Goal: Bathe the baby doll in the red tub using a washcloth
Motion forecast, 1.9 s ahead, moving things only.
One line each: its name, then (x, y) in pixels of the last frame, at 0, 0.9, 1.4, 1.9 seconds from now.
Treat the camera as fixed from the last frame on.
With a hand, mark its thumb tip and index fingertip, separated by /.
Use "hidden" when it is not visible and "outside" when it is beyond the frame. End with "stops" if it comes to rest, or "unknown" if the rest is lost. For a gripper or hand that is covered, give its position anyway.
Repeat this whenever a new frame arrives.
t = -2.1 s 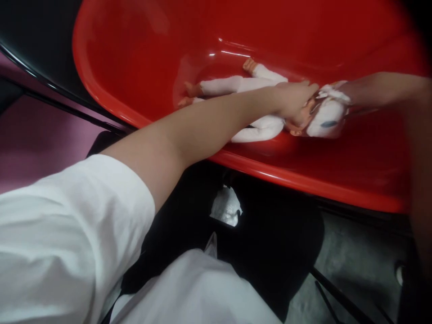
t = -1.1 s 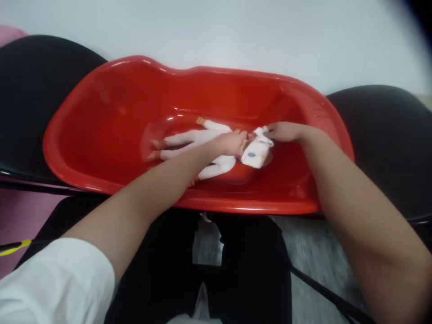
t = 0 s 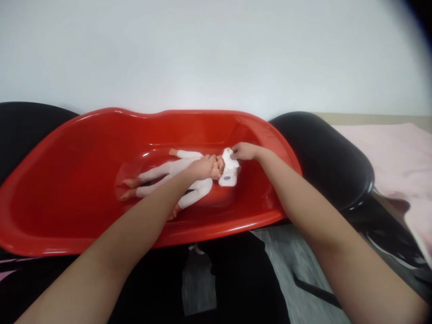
white washcloth: (229, 168) (229, 169) (227, 179) (230, 165)
right hand: (232, 159)/(233, 161) (232, 158)/(233, 162) (233, 178)/(234, 179) (223, 158)/(222, 159)

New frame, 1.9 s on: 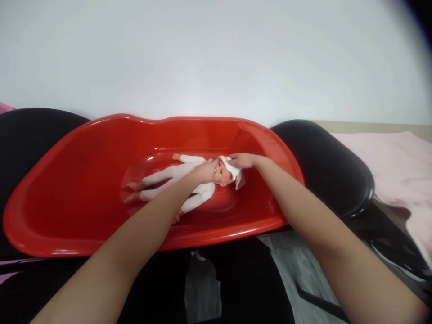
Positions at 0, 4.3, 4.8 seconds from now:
white washcloth: (234, 170) (237, 184) (234, 168)
left hand: (225, 179)/(222, 165) (222, 171)/(219, 163) (221, 172)/(220, 163)
right hand: (227, 163)/(226, 164) (240, 169)/(240, 170) (232, 155)/(229, 159)

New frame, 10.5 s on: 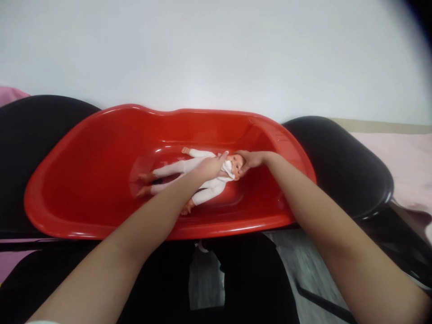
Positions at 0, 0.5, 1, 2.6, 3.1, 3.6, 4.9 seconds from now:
white washcloth: hidden (230, 168) (231, 171) hidden hidden (214, 157) (203, 153)

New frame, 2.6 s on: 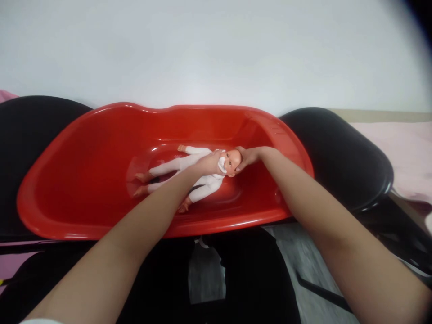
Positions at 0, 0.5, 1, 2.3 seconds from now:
white washcloth: hidden hidden (211, 153) (199, 150)

